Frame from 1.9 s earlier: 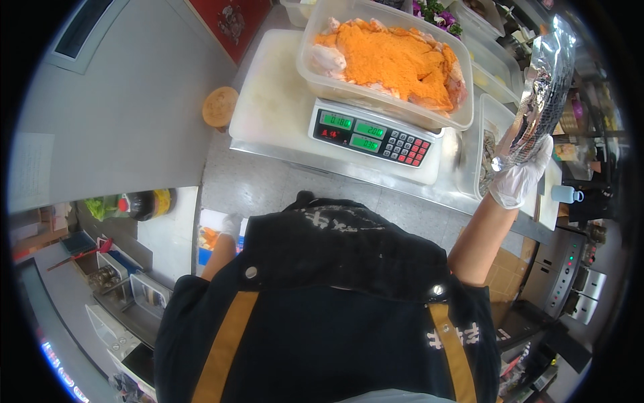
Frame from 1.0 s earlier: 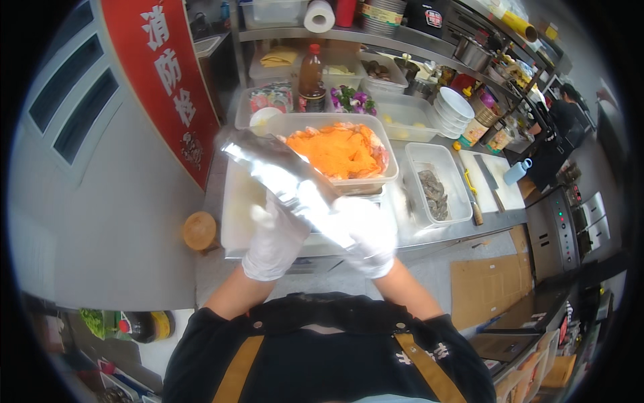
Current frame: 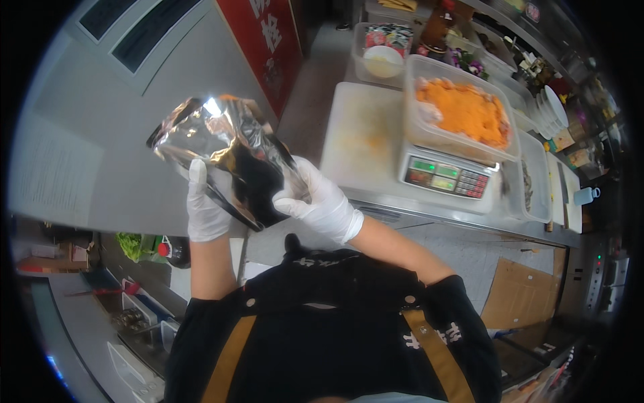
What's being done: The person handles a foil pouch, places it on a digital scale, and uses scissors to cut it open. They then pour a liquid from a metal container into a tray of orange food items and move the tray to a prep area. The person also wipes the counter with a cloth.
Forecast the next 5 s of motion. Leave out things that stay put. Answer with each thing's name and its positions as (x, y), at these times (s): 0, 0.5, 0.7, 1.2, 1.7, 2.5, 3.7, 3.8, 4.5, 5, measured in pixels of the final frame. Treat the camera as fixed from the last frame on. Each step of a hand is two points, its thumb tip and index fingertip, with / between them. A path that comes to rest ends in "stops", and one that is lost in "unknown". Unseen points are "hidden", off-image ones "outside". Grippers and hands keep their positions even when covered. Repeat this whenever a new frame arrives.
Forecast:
silver foil pouch: (229, 159) (206, 74) (228, 46) outside outside outside outside outside outside outside
left hand: (196, 160)/(209, 133) (198, 73)/(221, 68) (221, 38)/(248, 33) outside outside outside outside outside outside outside
right hand: (276, 203)/(276, 160) (243, 103)/(247, 91) (266, 51)/(265, 46) outside outside outside outside outside outside outside

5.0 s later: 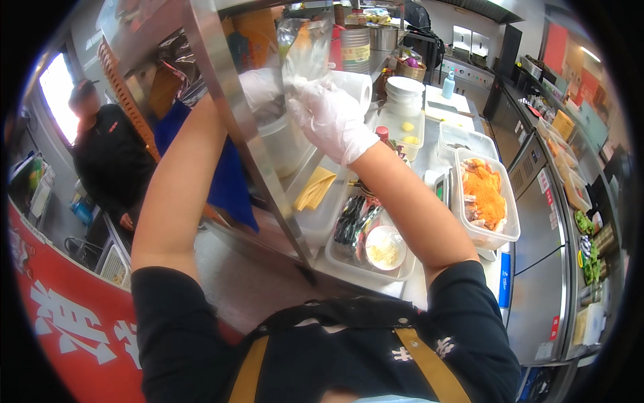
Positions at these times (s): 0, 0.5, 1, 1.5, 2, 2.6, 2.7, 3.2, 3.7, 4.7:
left hand: (283, 89)/(292, 73) (253, 78)/(257, 67) (179, 193)/(173, 168) (427, 273)/(428, 267) (440, 281)/(432, 271) (507, 283)/(501, 267) (509, 288)/(504, 274) (528, 241)/(534, 242) (508, 269)/(498, 262) (523, 247)/(513, 242)
right hand: (293, 106)/(291, 89) (324, 187)/(329, 140) (460, 267)/(456, 253) (454, 294)/(453, 277) (526, 321)/(538, 314) (530, 328)/(527, 326) (532, 317)/(530, 312) (527, 252)/(525, 240) (517, 248)/(511, 252) (584, 245)/(584, 247)

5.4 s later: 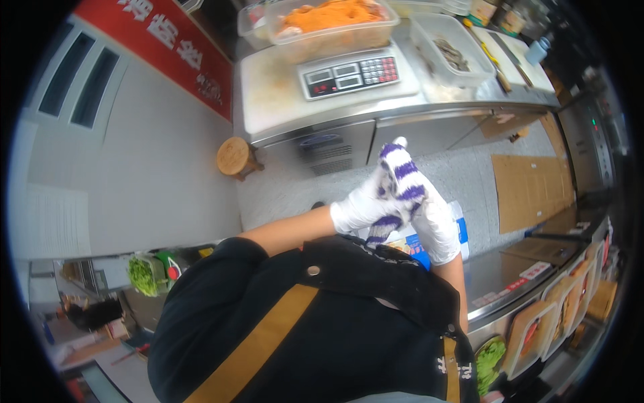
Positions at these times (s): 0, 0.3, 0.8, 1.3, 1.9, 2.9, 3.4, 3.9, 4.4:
purple and white striped cloth: (399, 186) (247, 106) (288, 143) (287, 54) (275, 68) (345, 146) (412, 128) (415, 57) (386, 41)
left hand: (408, 208)/(402, 159) (246, 99)/(245, 87) (276, 132)/(282, 131) (281, 68)/(284, 62) (267, 81)/(274, 72) (338, 134)/(347, 132) (368, 87)/(394, 112) (292, 125)/(310, 127) (289, 178)/(304, 176)
right hand: (426, 206)/(408, 176) (399, 168)/(401, 158) (384, 250)/(386, 246) (388, 292)/(391, 289) (402, 258)/(404, 254) (393, 163)/(394, 139) (415, 111)/(417, 102) (408, 72)/(412, 54) (387, 41)/(384, 34)

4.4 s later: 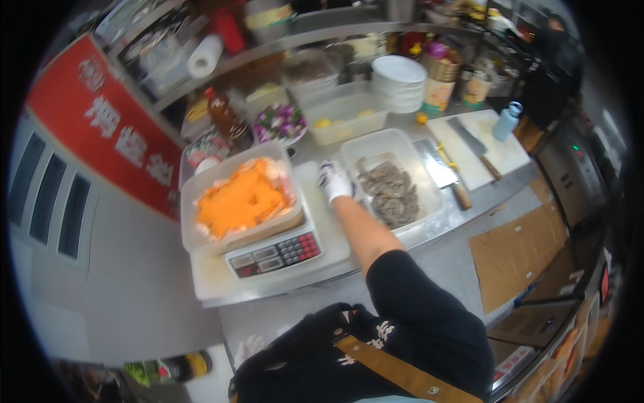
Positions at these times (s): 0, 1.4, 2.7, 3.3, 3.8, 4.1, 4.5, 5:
purple and white striped cloth: (328, 175) (392, 302) (353, 210) stops
left hand: (239, 339)/(254, 333) (227, 323)/(238, 321) (212, 267)/(198, 265) (214, 267)/(199, 264) (211, 268)/(197, 264) (211, 269)/(200, 265) (201, 271)/(192, 264) (357, 244)/(357, 238)
right hand: (328, 176)/(326, 165) (385, 292)/(385, 282) (325, 225)/(327, 215) (321, 229)/(320, 220) (320, 233)/(324, 209) (366, 263)/(364, 250) (417, 270)/(414, 266) (468, 193)/(463, 186)

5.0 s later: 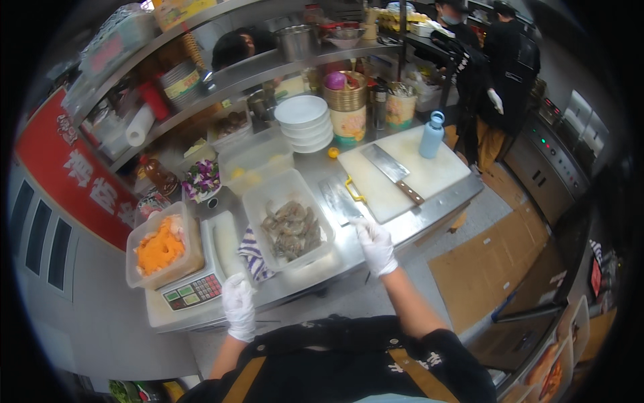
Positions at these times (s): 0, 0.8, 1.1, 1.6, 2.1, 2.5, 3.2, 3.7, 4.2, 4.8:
stainless steel oil pot: (298, 43) (292, 44) (294, 49) (295, 55) (266, 99) (207, 174) (157, 215) (158, 212) (163, 214) (169, 213)
left hand: (243, 284)/(245, 280) (245, 294)/(236, 292) (268, 308)/(257, 309) (278, 308)/(272, 305) (258, 239)/(264, 233) (188, 236)/(215, 216) (145, 273)/(162, 242) (147, 270)/(161, 241) (163, 268)/(173, 248) (165, 268)/(180, 245)
right hand: (356, 230)/(351, 223) (300, 37)/(297, 31) (293, 35)/(297, 32) (296, 36)/(303, 33) (284, 66)/(288, 66) (207, 146)/(214, 140) (147, 222)/(151, 212) (147, 221)/(151, 211) (150, 228)/(161, 208) (163, 234)/(160, 209)

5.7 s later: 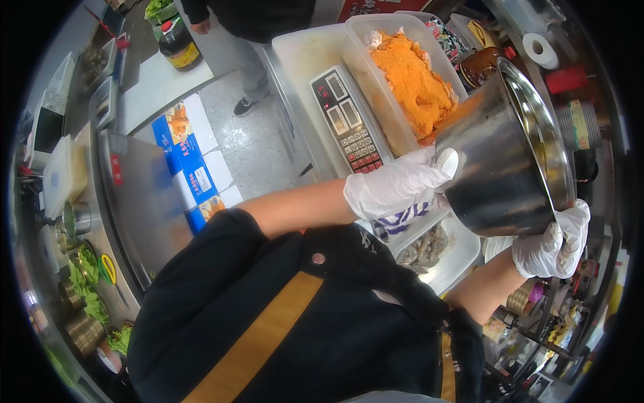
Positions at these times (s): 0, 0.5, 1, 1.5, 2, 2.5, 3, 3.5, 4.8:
stainless steel oil pot: (505, 153) (499, 145) (504, 137) (502, 132) (501, 132) (509, 131) stops
left hand: (450, 166)/(460, 158) (449, 170)/(459, 152) (451, 158)/(459, 154) (455, 139)/(468, 144) (457, 139)/(464, 146) (461, 145)/(469, 147) (459, 146)/(467, 145) (459, 148)/(468, 147) (457, 145)/(466, 152)
right hand: (553, 211)/(552, 213) (548, 196)/(549, 204) (541, 177)/(553, 181) (555, 162)/(558, 170) (557, 160)/(561, 164) (558, 159)/(566, 162) (563, 160)/(572, 154) (568, 167)/(574, 161) (563, 158)/(567, 164)

